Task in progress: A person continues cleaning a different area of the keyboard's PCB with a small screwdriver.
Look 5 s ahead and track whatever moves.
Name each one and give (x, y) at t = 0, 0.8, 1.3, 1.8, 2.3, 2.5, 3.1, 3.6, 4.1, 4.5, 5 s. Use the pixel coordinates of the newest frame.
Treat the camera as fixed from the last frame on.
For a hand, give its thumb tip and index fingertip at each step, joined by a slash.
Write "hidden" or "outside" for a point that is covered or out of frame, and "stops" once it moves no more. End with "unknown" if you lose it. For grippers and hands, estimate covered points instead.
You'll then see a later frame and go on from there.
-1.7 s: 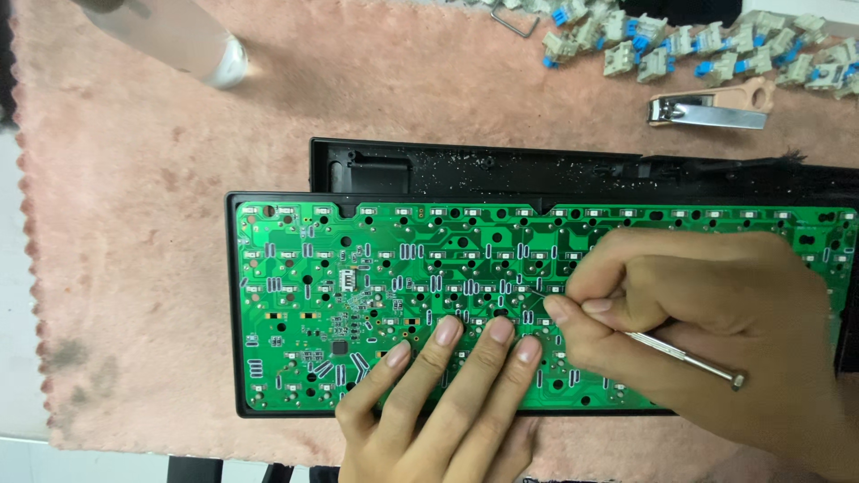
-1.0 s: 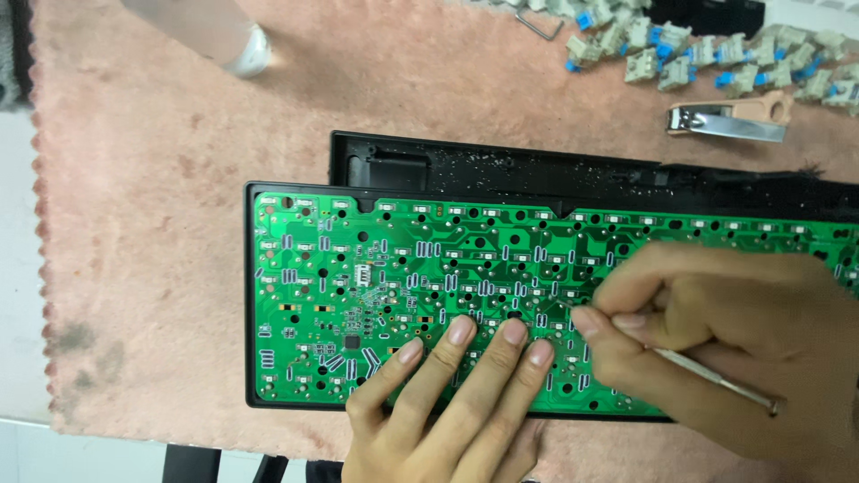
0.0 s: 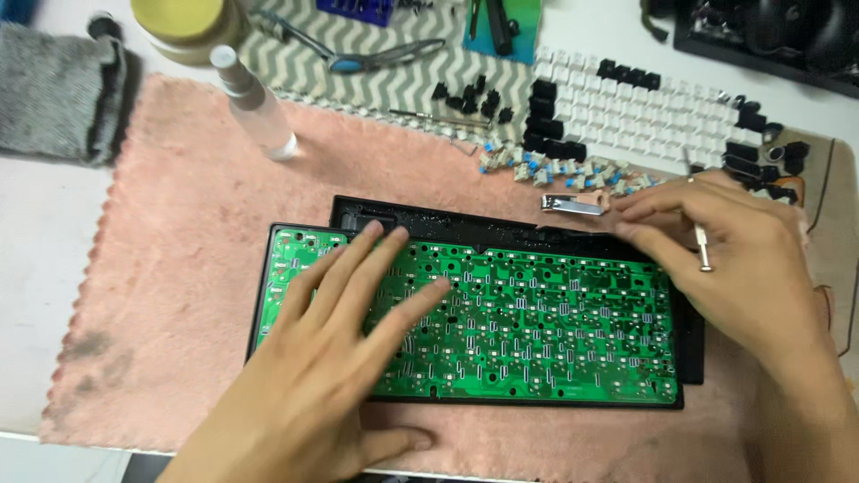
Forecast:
small silver screwdriver: (698, 221) (792, 266) (679, 307) (580, 314) (583, 295) (638, 282) (800, 245) hidden hidden hidden outside
small black brush: hidden (659, 236) (576, 324) (518, 328) (580, 284) (604, 266) (674, 216) (704, 243) stops
green keyboard PCB in black frame: (470, 319) (519, 347) (530, 338) (527, 334) (525, 336) (525, 336) (525, 336) (550, 354) (536, 341) (481, 341) (482, 346)
black keyboard bottom case: (517, 233) (517, 233) (517, 233) (517, 233) (517, 233) (517, 233) (517, 233) (517, 233) (517, 233) (484, 239) (486, 250)
left hand: (422, 448)/(444, 285) (449, 453)/(456, 306) (472, 439)/(483, 315) (474, 428)/(486, 310) (472, 429)/(491, 311) (468, 433)/(493, 309) (478, 428)/(496, 312) (375, 358)/(354, 249) (290, 347)/(286, 254) (224, 345)/(213, 244) (341, 426)/(340, 329)
right hand: (620, 224)/(622, 224) (680, 259)/(699, 219) (594, 343)/(592, 336) (539, 354)/(553, 358) (592, 305)/(573, 335) (567, 338)/(577, 331) (711, 229)/(773, 284) (796, 271)/(829, 338) (750, 321)/(775, 376) (706, 325)/(727, 378) outside/(833, 276)

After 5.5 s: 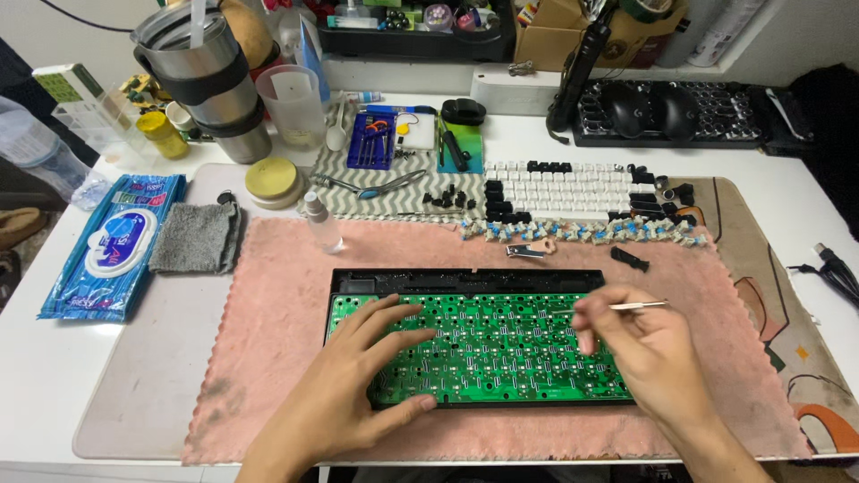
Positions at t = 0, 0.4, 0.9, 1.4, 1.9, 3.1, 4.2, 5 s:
small silver screwdriver: (615, 307) (583, 320) (530, 325) (503, 322) (526, 329) (603, 268) hidden hidden
nail clipper with pink lever: (530, 250) (530, 250) (530, 250) (530, 250) (530, 250) (530, 250) (528, 253) (516, 287)
green keyboard PCB in black frame: (478, 349) (478, 349) (478, 349) (478, 349) (478, 349) (478, 349) (471, 344) (480, 330)
left hand: (434, 402)/(436, 338) (424, 409)/(414, 318) (422, 385)/(413, 305) (437, 386)/(412, 350) (459, 389)/(440, 345) (463, 379)/(462, 335) (427, 394)/(428, 332) (406, 375)/(418, 315)
right hand: (590, 305)/(577, 315) (541, 317)/(554, 320) (503, 333)/(518, 331) (478, 334)/(489, 330) (497, 340)/(510, 332) (558, 261)/(561, 253) (534, 262)/(543, 261) (537, 312)/(502, 244)

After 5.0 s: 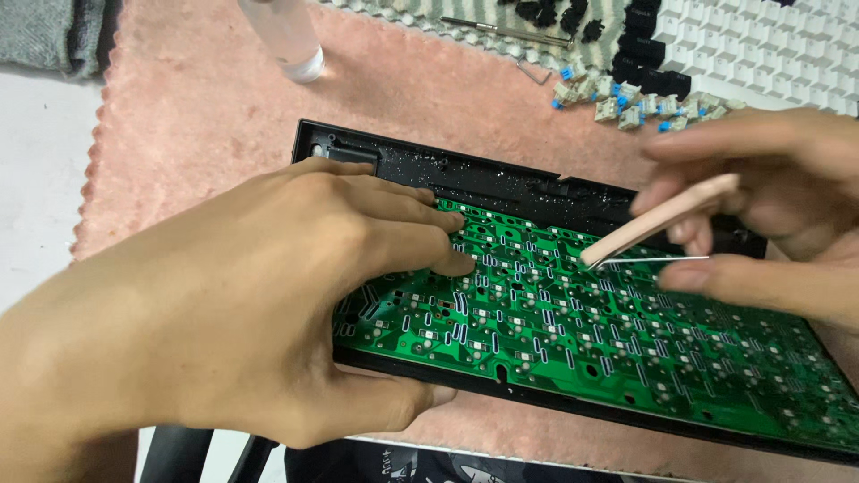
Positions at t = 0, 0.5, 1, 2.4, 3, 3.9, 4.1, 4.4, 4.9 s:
nail clipper with pink lever: (651, 236) (581, 230) (582, 237) (577, 238) (572, 244) (574, 243) (580, 243) (575, 243) (567, 244)
green keyboard PCB in black frame: (570, 315) (561, 309) (563, 308) (561, 309) (558, 310) stops
left hand: (424, 408)/(462, 269) (437, 402)/(464, 267) (442, 403)/(451, 298) (436, 401)/(459, 276) (437, 406)/(459, 270) (441, 394)/(452, 304) (429, 394)/(442, 302) (430, 403)/(440, 307) (435, 412)/(466, 278)
right hand: (666, 285)/(655, 142) (612, 281)/(574, 183) (611, 289)/(566, 196) (600, 283)/(554, 206) (594, 290)/(550, 211) (572, 260)/(571, 243) (594, 270)/(571, 236) (602, 275)/(554, 202) (596, 279)/(541, 176)

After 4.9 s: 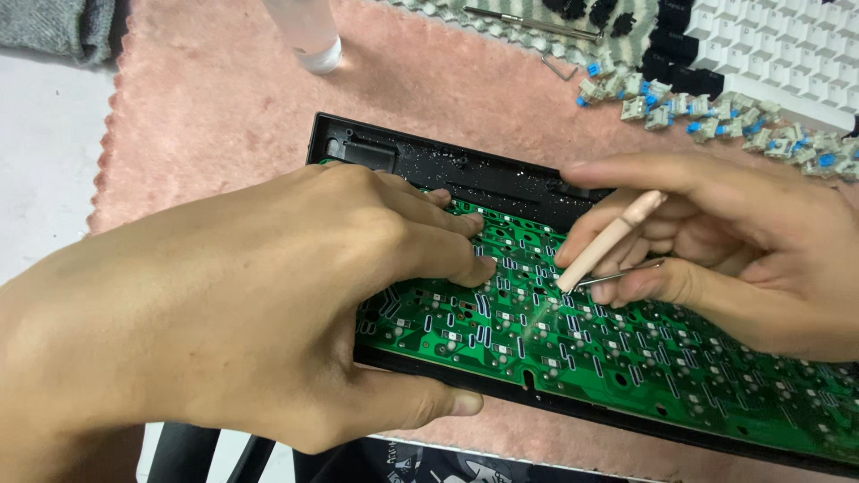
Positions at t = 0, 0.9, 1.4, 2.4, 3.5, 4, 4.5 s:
small silver screwdriver: hidden hidden (812, 211) (812, 211) (812, 211) (787, 214) (810, 281)
nail clipper with pink lever: (608, 250) (614, 251) (610, 301) (683, 195) (704, 151) (696, 147) (696, 147)
green keyboard PCB in black frame: (581, 317) (580, 318) (557, 306) (564, 313) (567, 309) (560, 297) (560, 297)
left hand: (458, 416)/(489, 277) (459, 414)/(459, 314) (417, 413)/(476, 291) (453, 417)/(499, 279) (495, 401)/(517, 276) (510, 402)/(520, 277) (573, 419)/(524, 243)
right hand: (623, 281)/(571, 172) (600, 261)/(598, 244) (633, 283)/(596, 306) (686, 229)/(684, 177) (744, 169)/(752, 162) (800, 233)/(810, 214) (838, 285)/(805, 266)

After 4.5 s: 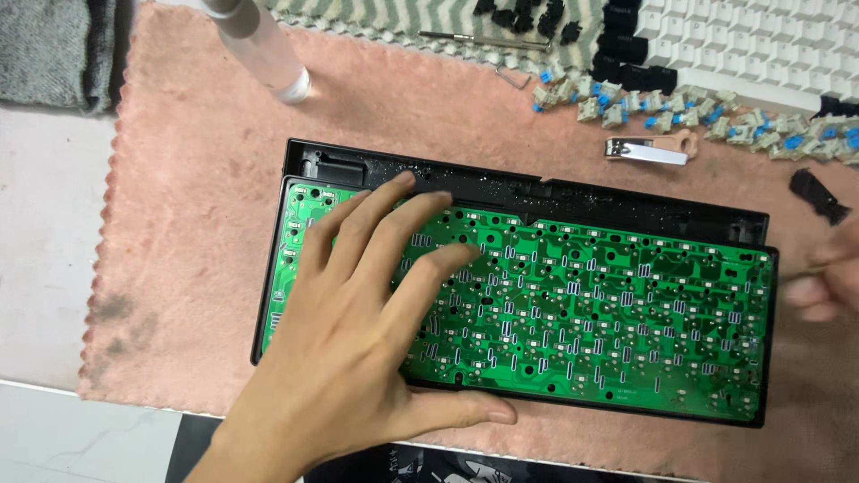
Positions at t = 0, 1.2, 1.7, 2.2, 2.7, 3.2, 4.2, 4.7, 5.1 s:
small silver screwdriver: (805, 272) (610, 319) (546, 319) (541, 321) (543, 323) (544, 319) (693, 254) (640, 316) (619, 338)
left hand: (517, 417)/(470, 256) (516, 360)/(477, 226) (514, 348)/(478, 231) (506, 344)/(476, 232) (520, 352)/(479, 234) (518, 356)/(480, 234) (520, 368)/(482, 240) (520, 365)/(482, 237) (515, 359)/(479, 239)
right hand: (835, 275)/(800, 257) (563, 308)/(548, 293) (527, 317)/(573, 355) (525, 321)/(578, 355) (526, 316)/(591, 361) (530, 307)/(600, 360) (673, 268)/(647, 240) (568, 311)/(622, 320) (553, 335)/(574, 325)

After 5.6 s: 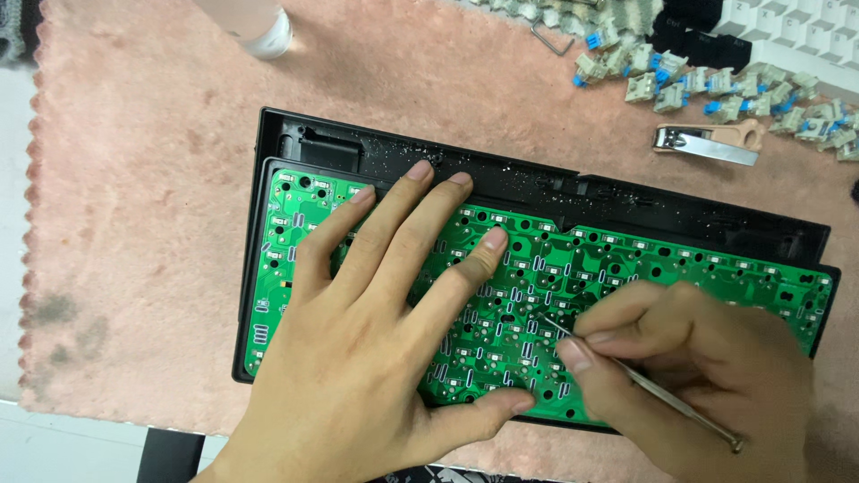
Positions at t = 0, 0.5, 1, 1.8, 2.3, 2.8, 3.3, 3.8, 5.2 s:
small silver screwdriver: (644, 382) (647, 406) (631, 378) (628, 399) (613, 355) (640, 382) (658, 376) (694, 375) (663, 391)
left hand: (544, 402)/(503, 245) (544, 398)/(498, 246) (543, 401)/(498, 246) (545, 402)/(498, 246) (547, 416)/(503, 234) (552, 406)/(506, 244) (547, 420)/(513, 252) (549, 426)/(516, 254) (554, 440)/(510, 269)
right hand: (564, 353)/(603, 361) (559, 358)/(614, 387) (558, 353)/(599, 360) (550, 356)/(606, 389) (536, 326)/(602, 356) (561, 348)/(615, 367) (590, 349)/(636, 377) (625, 343)/(668, 361) (595, 357)/(656, 396)

